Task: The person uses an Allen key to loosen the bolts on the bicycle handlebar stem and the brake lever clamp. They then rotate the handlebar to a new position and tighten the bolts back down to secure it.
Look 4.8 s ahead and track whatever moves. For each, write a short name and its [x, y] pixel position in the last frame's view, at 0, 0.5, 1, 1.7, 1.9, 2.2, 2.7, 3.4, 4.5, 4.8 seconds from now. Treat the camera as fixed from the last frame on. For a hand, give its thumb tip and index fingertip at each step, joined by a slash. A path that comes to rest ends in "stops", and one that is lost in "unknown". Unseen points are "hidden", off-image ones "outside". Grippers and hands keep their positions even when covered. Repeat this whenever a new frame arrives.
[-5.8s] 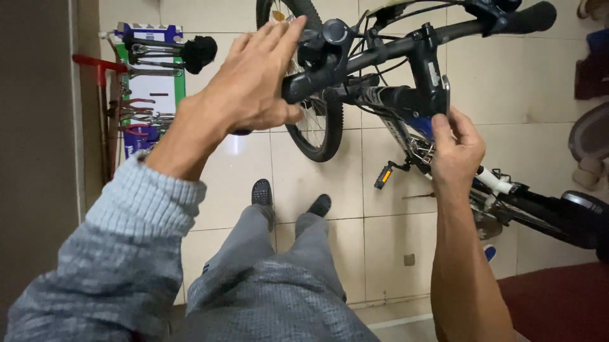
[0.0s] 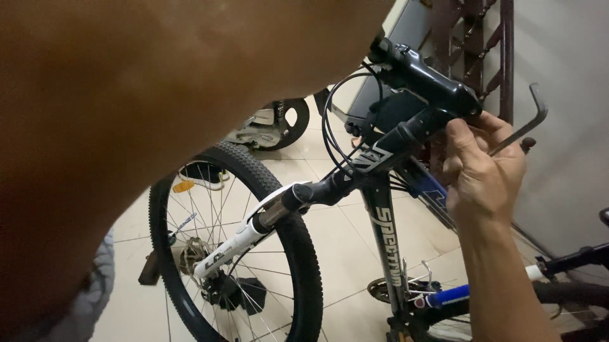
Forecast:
black, blue and white bicycle: [414, 135] [405, 127] [482, 94] [572, 49] [573, 53] [558, 23] [502, 95] [498, 110] [490, 104] [492, 97]
L-shaped metal Allen key: [525, 127] [516, 119] [519, 166] outside [591, 70] [505, 150] [553, 244] [582, 224] outside outside
right hand: [454, 123]/[472, 108] [446, 116]/[467, 104] [458, 149]/[477, 138] [601, 80]/[574, 85] outside/[572, 95] [564, 178]/[495, 189] [597, 266]/[546, 251] outside outside outside

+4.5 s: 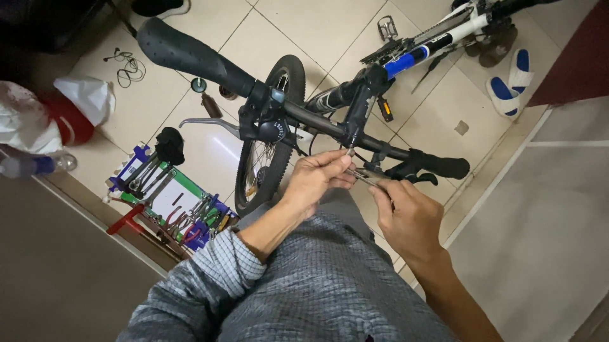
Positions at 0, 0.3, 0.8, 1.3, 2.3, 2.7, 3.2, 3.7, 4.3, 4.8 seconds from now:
L-shaped metal Allen key: [367, 180] [367, 177] [366, 182] [370, 178] [377, 182] [380, 178] [394, 186] [370, 180] [376, 183] [377, 176]
left hand: [350, 161]/[350, 154] [350, 158]/[352, 152] [349, 157]/[354, 153] [350, 159]/[355, 155] [356, 181]/[347, 118] [357, 179]/[349, 119] [357, 180]/[347, 121] [354, 183]/[346, 124] [186, 5]/outside [183, 11]/[171, 12]
right hand: [372, 186]/[377, 185] [379, 184]/[386, 182] [387, 200]/[386, 188] [394, 192]/[396, 187] [405, 190]/[412, 196] [402, 184]/[407, 184] [449, 175]/[407, 163] [436, 176]/[393, 212] [411, 185]/[399, 214] [398, 179]/[402, 209]

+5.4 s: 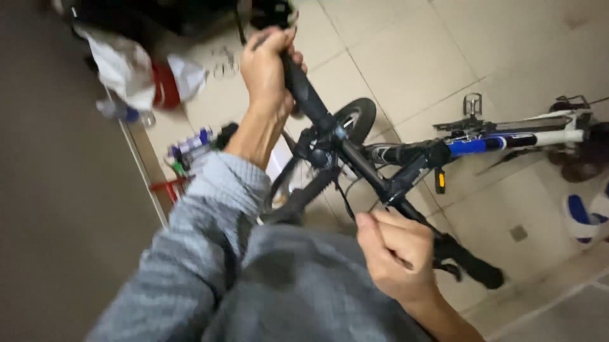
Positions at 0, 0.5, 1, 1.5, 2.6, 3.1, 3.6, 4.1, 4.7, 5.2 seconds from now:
L-shaped metal Allen key: [400, 259] [372, 227] [348, 200] [376, 213] [395, 217] [409, 236] [395, 244] [374, 220] [377, 223] [378, 226]
left hand: [288, 33]/[276, 30] [285, 42]/[272, 42] [288, 43]/[272, 39] [285, 39]/[274, 34] [289, 35]/[281, 36] [295, 41]/[284, 40] [288, 31]/[281, 36] [292, 45]/[293, 46] [295, 53]/[289, 56] [295, 51]/[289, 58]
right hand: [360, 206]/[393, 248] [308, 167]/[319, 203] [322, 180]/[327, 195] [296, 156]/[307, 170] [390, 242]/[400, 272] [438, 284]/[441, 297] [422, 280]/[409, 277] [411, 263]/[403, 240] [382, 227]/[398, 261] [387, 228]/[401, 265]

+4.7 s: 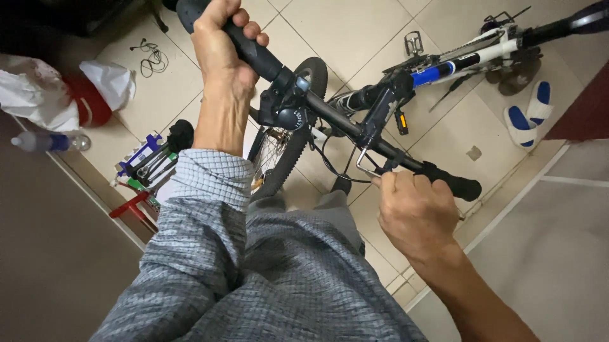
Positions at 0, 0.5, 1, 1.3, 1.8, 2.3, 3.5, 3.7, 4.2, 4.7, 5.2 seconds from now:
black, blue and white bicycle: [400, 85] [398, 85] [398, 88] [399, 89] [401, 85] [401, 86] [401, 86] [398, 84] [394, 85] [388, 82] [390, 77]
L-shaped metal Allen key: [368, 171] [370, 173] [369, 175] [368, 173] [371, 172] [371, 173] [381, 190] [481, 190] [485, 169] [484, 196] [439, 217]
left hand: [237, 6]/[231, 12] [236, 5]/[231, 15] [235, 3]/[233, 0] outside/[235, 10] [260, 35]/[251, 42] [261, 96]/[205, 67] [355, 158]/[360, 156] [356, 162]/[361, 157] [372, 155]/[356, 163] [318, 119]/[343, 150] [304, 140]/[307, 141]
right hand: [374, 173]/[397, 201] [380, 173]/[402, 203] [380, 177]/[397, 202] [377, 179]/[394, 199] [383, 179]/[399, 197] [391, 193]/[393, 186] [395, 202]/[403, 201] [462, 187]/[479, 182] [487, 176]/[481, 176] [464, 212]/[461, 200] [424, 238]/[418, 224]

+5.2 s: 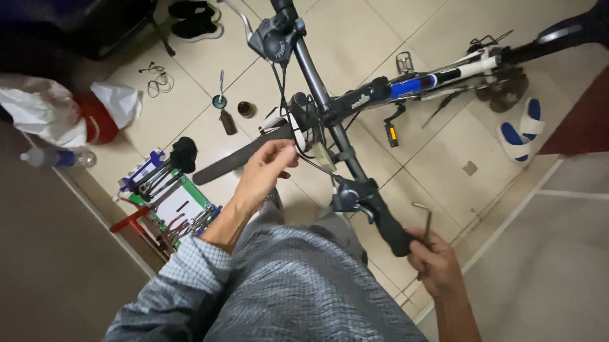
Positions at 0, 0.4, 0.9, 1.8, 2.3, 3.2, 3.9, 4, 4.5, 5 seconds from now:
black, blue and white bicycle: [377, 91] [373, 83] [368, 80] [367, 77] [362, 77] [346, 78] [351, 81] [352, 81] [357, 78] [360, 76]
L-shaped metal Allen key: [427, 222] [400, 222] [380, 220] [362, 213] [343, 205] [328, 178] [328, 179] [329, 178] [327, 184] [332, 182]
left hand: [293, 146]/[297, 148] [310, 152]/[295, 124] [315, 172]/[293, 141] [349, 211]/[310, 184] [344, 216]/[268, 170] [282, 196]/[277, 178] [289, 180]/[289, 176] [291, 180]/[290, 177] [304, 179]/[295, 176] [305, 179]/[298, 176]
right hand: [414, 243]/[408, 230] [377, 246]/[381, 238] [356, 242]/[362, 239] [355, 230]/[356, 234] [340, 228]/[337, 229] [320, 191]/[309, 192] [317, 191]/[311, 195] [317, 193]/[314, 196] [303, 200]/[310, 197] [307, 201]/[316, 200]

